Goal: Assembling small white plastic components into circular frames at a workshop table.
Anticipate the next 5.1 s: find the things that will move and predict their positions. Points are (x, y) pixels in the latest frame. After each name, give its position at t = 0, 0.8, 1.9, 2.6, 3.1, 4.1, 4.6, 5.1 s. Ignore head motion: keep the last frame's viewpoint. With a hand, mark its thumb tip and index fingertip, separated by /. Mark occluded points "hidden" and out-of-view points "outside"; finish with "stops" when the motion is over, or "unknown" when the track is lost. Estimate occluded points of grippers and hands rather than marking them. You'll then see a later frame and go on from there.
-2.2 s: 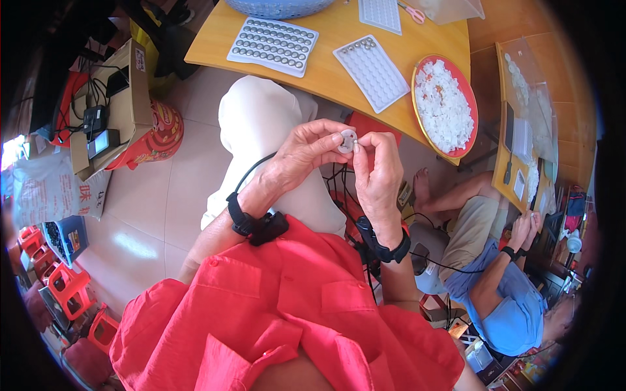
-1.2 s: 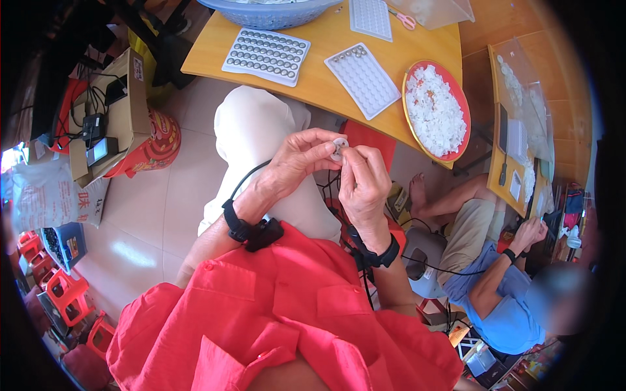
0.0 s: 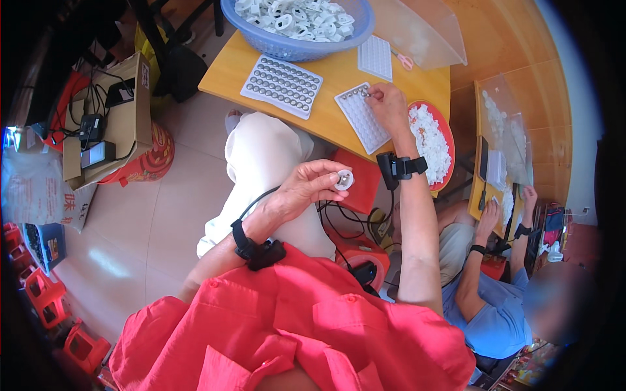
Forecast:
right hand: (369, 99)/(371, 92) (369, 100)/(372, 95) (354, 184)/(356, 178) (352, 187)/(356, 185) (351, 190)/(351, 190) (346, 187)/(348, 181) (344, 184)/(349, 181) (351, 181)/(356, 176)

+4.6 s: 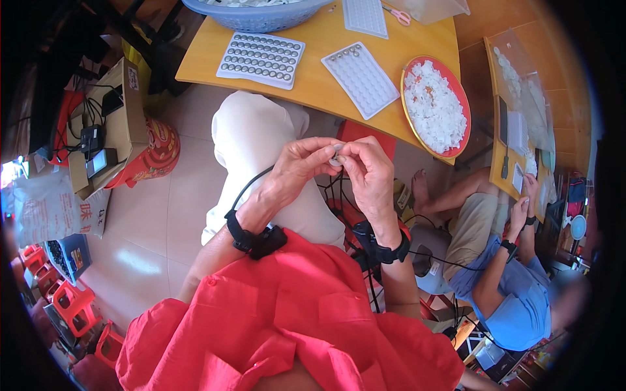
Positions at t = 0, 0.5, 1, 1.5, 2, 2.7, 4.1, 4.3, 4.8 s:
round white plastic housing: (336, 155) (339, 156) (340, 156) (340, 152) (339, 154) (340, 150) (340, 165) (342, 164) (333, 171)
silver button cell: (338, 157) (339, 157) (340, 157) (340, 152) hidden hidden hidden hidden (334, 172)
left hand: (331, 148)/(341, 145) (330, 149)/(342, 144) (331, 154)/(343, 147) (323, 143)/(340, 137) (329, 149)/(339, 144) (338, 157)/(345, 151) (335, 160)/(348, 155) (338, 158)/(350, 155) (323, 169)/(341, 158)
right hand: (343, 156)/(347, 152) (349, 152)/(355, 145) (343, 153)/(347, 151) (345, 156)/(352, 139) (345, 159)/(348, 143) (350, 159)/(354, 146) (336, 177)/(340, 157) (338, 178)/(343, 156) (432, 123)/(435, 120)

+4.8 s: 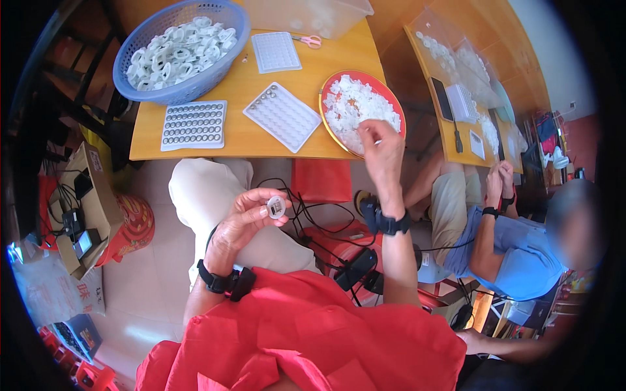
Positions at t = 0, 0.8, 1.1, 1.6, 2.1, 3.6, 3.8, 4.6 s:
round white plastic housing: (276, 207) (275, 204) (275, 204) (274, 204) (274, 196) (279, 199) (283, 194) (279, 193)
small white plastic cover: hidden hidden (360, 109) (350, 111) (290, 188) (279, 197) (282, 192) (285, 187)
left hand: (265, 209)/(281, 194) (265, 206)/(281, 192) (264, 205)/(280, 191) (263, 204)/(281, 192) (260, 194)/(278, 182) (272, 196)/(282, 187) stops
right hand: (359, 133)/(361, 129) (361, 116)/(360, 110) (366, 112)/(363, 106) (363, 117)/(356, 110) (299, 185)/(293, 180) (285, 193)/(285, 186) stops

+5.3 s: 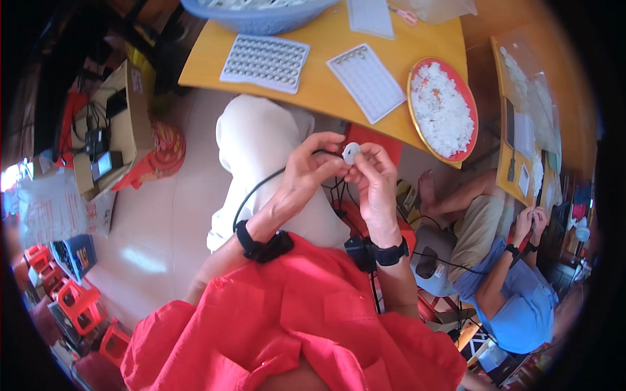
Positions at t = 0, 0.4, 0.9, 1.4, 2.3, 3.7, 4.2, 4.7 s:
round white plastic housing: (351, 152) (341, 163) (367, 169) (395, 164) (388, 179) hidden hidden hidden
round white plastic housing: hidden hidden hidden hidden hidden hidden outside (339, 147)
small white plastic cover: (351, 152) (342, 164) (367, 165) (397, 166) hidden hidden hidden hidden
left hand: (337, 159)/(340, 142) (335, 159)/(346, 152) (363, 165)/(368, 160) (389, 158)/(395, 154) (389, 190)/(391, 155) (344, 171)/(354, 169) (340, 172)/(352, 169) (343, 150)/(348, 130)
right hand: (356, 154)/(358, 149) (348, 164)/(353, 158) (374, 179)/(384, 163) (398, 176)/(423, 166) (375, 195)/(401, 188) outside outside (358, 133)/(349, 135)

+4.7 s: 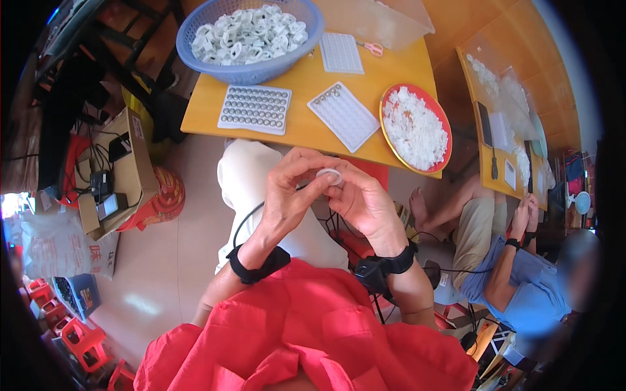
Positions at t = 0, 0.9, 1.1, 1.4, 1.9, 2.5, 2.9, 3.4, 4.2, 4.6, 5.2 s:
round white plastic housing: (329, 177) (326, 191) (328, 189) (345, 177) (336, 175) (332, 175) (335, 181) stops
silver button cell: hidden hidden hidden hidden hidden (349, 163) (337, 181) stops
left hand: (331, 179)/(334, 162) (311, 186)/(325, 177) (316, 185)/(328, 178) (336, 173)/(347, 160) (328, 172)/(339, 158) (320, 172)/(333, 161) (325, 179)/(334, 170) (328, 185)/(336, 178) (328, 183)/(337, 177) (330, 184)/(338, 179) (325, 179)/(336, 174)
right hand: (343, 164)/(336, 166) (334, 189)/(336, 186) (336, 183)/(336, 179) (350, 99)/(351, 94) (343, 100)/(347, 98) (352, 162)/(354, 158) (343, 183)/(345, 179) (345, 189)/(345, 186) (346, 191)/(347, 187) (346, 192)/(345, 186) (352, 177)/(354, 171)

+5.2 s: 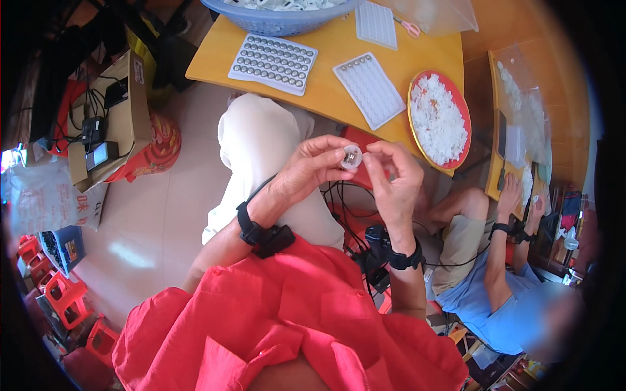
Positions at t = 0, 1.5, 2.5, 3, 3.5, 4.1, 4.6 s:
right hand: (369, 154)/(373, 147) (372, 63)/(374, 59) (365, 155)/(367, 150) (361, 158)/(362, 152) (360, 159)/(364, 155) stops

